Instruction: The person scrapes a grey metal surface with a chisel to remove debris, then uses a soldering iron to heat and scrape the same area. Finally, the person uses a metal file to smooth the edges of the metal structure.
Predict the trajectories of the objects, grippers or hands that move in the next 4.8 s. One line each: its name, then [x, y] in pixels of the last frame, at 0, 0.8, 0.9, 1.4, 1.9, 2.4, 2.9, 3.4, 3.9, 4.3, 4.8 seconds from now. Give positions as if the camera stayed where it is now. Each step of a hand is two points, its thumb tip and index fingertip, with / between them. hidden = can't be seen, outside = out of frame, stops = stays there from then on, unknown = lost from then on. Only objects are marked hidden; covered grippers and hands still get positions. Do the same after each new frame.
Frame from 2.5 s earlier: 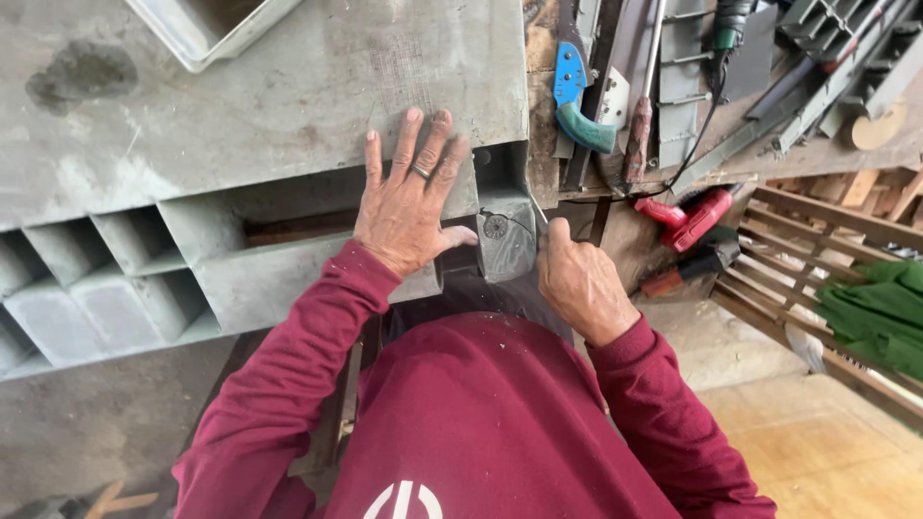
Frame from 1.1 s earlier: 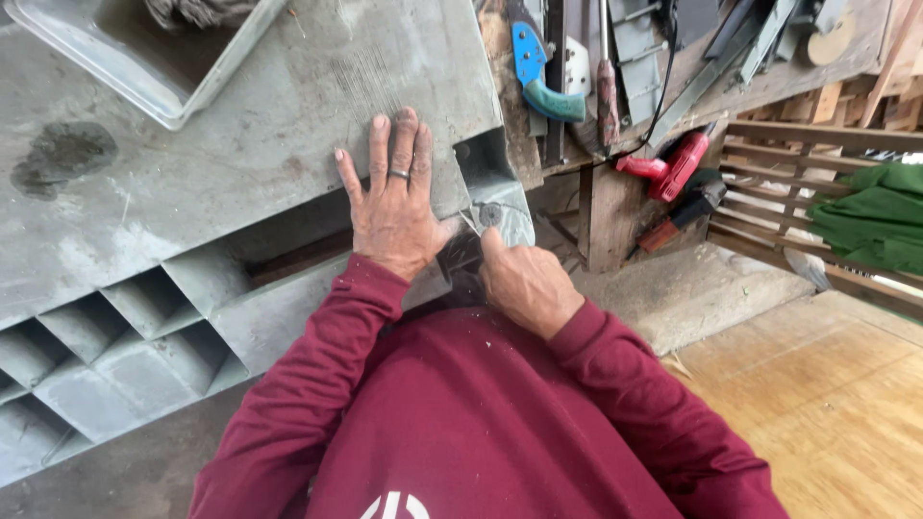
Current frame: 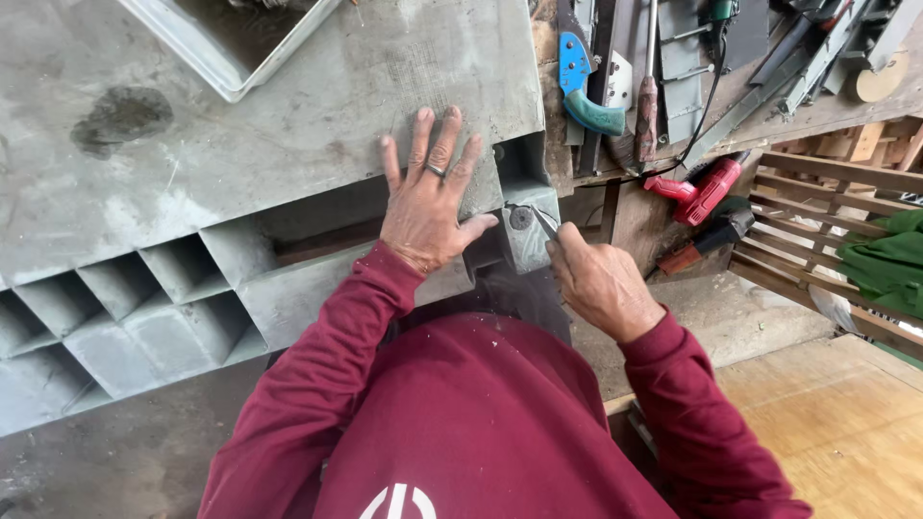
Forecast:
long red-handled scraping chisel: [549, 231] [673, 132] [673, 120] [705, 68] [698, 48] [687, 55] [659, 89] [673, 3] outside outside outside
left hand: [493, 224]/[475, 134] [607, 231]/[509, 223] [588, 210]/[509, 213] [581, 199]/[509, 206] [574, 194]/[505, 205] [570, 188]/[502, 201] [577, 180]/[498, 197] [570, 179]/[497, 197] [567, 174]/[496, 198] [564, 177]/[498, 200] [560, 174]/[491, 197]
right hand: [555, 247]/[572, 250] [582, 165]/[580, 155] [582, 162]/[580, 155] [573, 151]/[568, 143] [560, 142]/[563, 136] [560, 151]/[553, 147] [591, 138]/[597, 120] [567, 115]/[564, 106] [552, 107]/[553, 101] [581, 104]/[580, 95] [577, 113]/[569, 108]

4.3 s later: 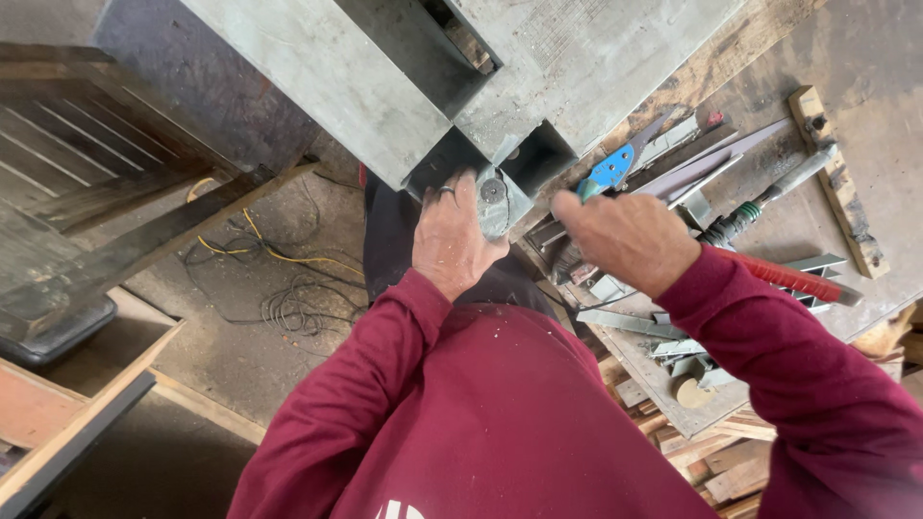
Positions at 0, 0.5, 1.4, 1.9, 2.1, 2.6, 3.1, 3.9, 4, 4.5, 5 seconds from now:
long red-handled scraping chisel: [704, 254] [697, 264] [631, 295] [596, 309] [590, 311] [588, 321] [610, 336] [582, 330] [567, 343] [563, 344] [584, 267]
left hand: [505, 231]/[473, 167] [507, 227]/[473, 160] [494, 250]/[507, 161] [476, 220]/[583, 163] [485, 215]/[575, 165] [492, 210]/[579, 158] [493, 217]/[578, 166] [493, 215]/[579, 167] [491, 211]/[576, 166] [480, 216]/[567, 130] [516, 289]/[527, 248]
right hand: [579, 216]/[586, 213] [573, 214]/[576, 205] [567, 234]/[580, 234] [567, 247]/[580, 242] [564, 248]/[573, 251] [562, 252]/[571, 250] [567, 257]/[574, 255] [559, 256]/[563, 254] [540, 258]/[543, 255] [532, 277]/[540, 270] [619, 209]/[599, 212]

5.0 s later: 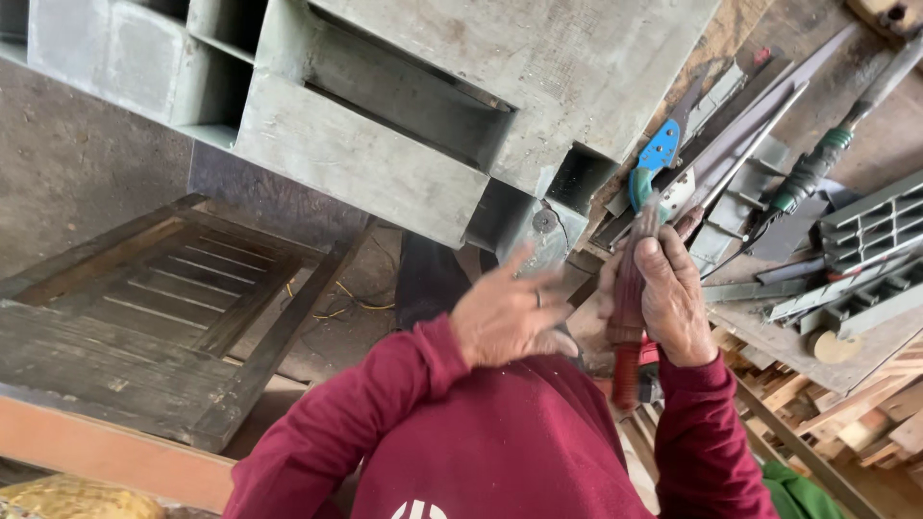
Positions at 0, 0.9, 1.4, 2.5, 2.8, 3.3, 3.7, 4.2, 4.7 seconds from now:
long red-handled scraping chisel: [629, 310] [706, 189] [682, 200] [587, 270] [558, 336] [560, 319] [552, 344] [556, 343] [658, 375]
left hand: [571, 353]/[567, 305] [403, 147]/[406, 119] [407, 148]/[409, 118] [465, 188]/[461, 170] [541, 290]/[548, 261] [542, 287]/[550, 251] [576, 364]/[571, 341] [573, 348]/[563, 330] [630, 396]/[658, 321]
right hand: [640, 244]/[622, 250] [546, 160]/[552, 160] [551, 180]/[552, 175] [542, 242]/[557, 238] [585, 271]/[564, 268] [541, 315]/[557, 289] [518, 348]/[517, 345] [520, 348]/[516, 347] [618, 380]/[621, 363]

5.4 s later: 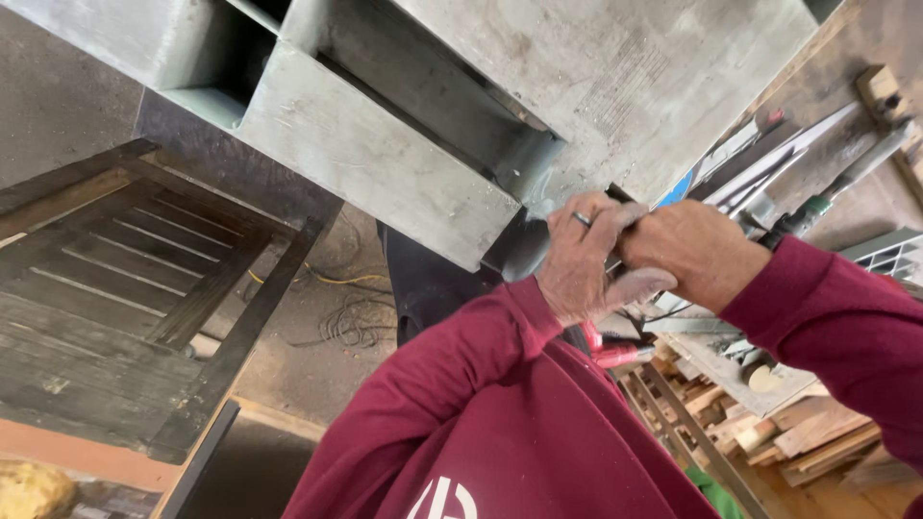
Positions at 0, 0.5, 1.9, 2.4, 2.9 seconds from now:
long red-handled scraping chisel: [699, 251] [705, 266] [716, 330] [703, 341] [679, 332]
left hand: [674, 290]/[644, 211] [690, 281]/[657, 215] [628, 210]/[644, 210] [624, 219]/[629, 211] [616, 220]/[623, 215]
right hand: [640, 265]/[647, 258] [635, 265]/[631, 258] [654, 254]/[666, 255] [645, 266]/[652, 250] [634, 256]/[646, 251]

